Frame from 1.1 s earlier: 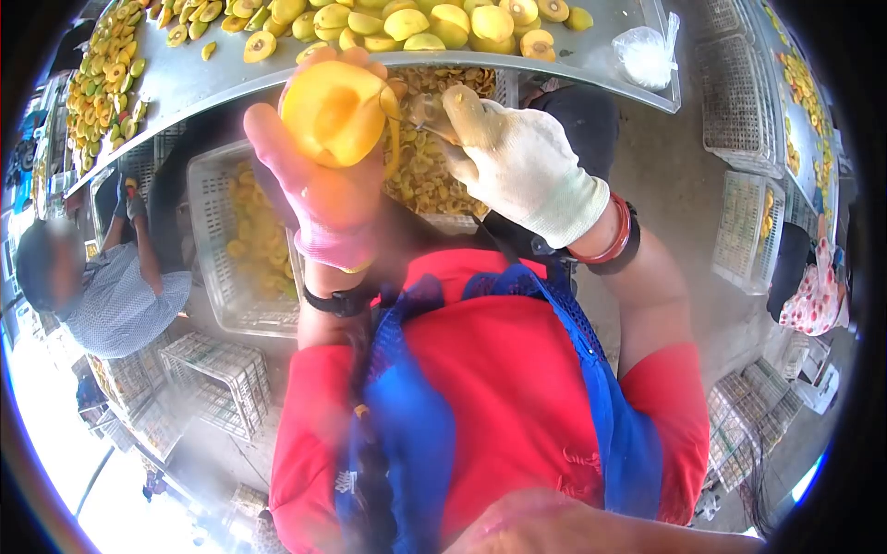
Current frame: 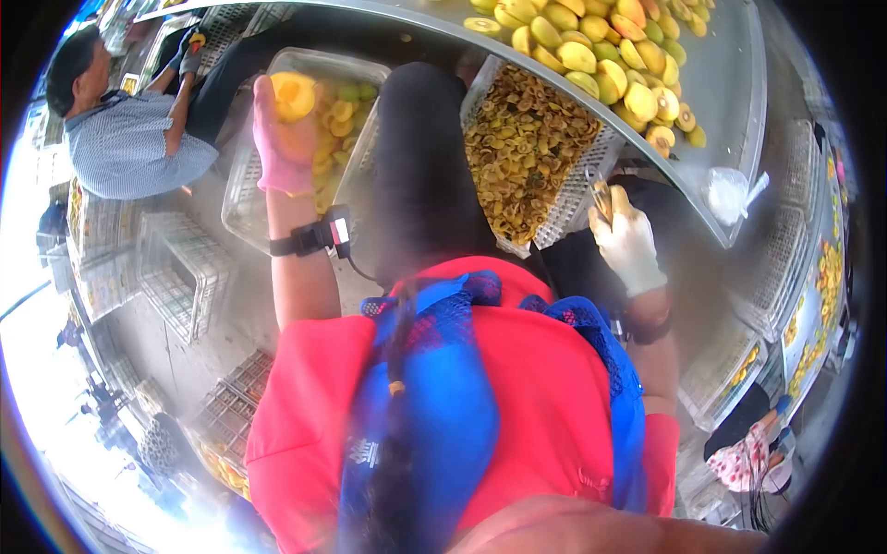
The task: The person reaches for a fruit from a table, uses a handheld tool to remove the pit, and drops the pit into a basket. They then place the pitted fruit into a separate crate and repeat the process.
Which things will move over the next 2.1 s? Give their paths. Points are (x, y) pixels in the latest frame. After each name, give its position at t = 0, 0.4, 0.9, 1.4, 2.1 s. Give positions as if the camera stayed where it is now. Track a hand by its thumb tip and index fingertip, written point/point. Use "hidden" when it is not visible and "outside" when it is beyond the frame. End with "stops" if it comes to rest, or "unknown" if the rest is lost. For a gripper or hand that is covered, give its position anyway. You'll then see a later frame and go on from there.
yellow peach half: (292, 96) (324, 126) hidden hidden hidden
metal pitting tool: (600, 198) (580, 207) (560, 196) (547, 192) (553, 190)
left hand: (259, 85)/(283, 71) (333, 116)/(309, 108) (333, 99)/(324, 101) (338, 94)/(322, 97) outside
right hand: (592, 213)/(603, 198) (572, 218)/(579, 201) (555, 204)/(563, 192) (540, 198)/(551, 187) (548, 198)/(557, 189)

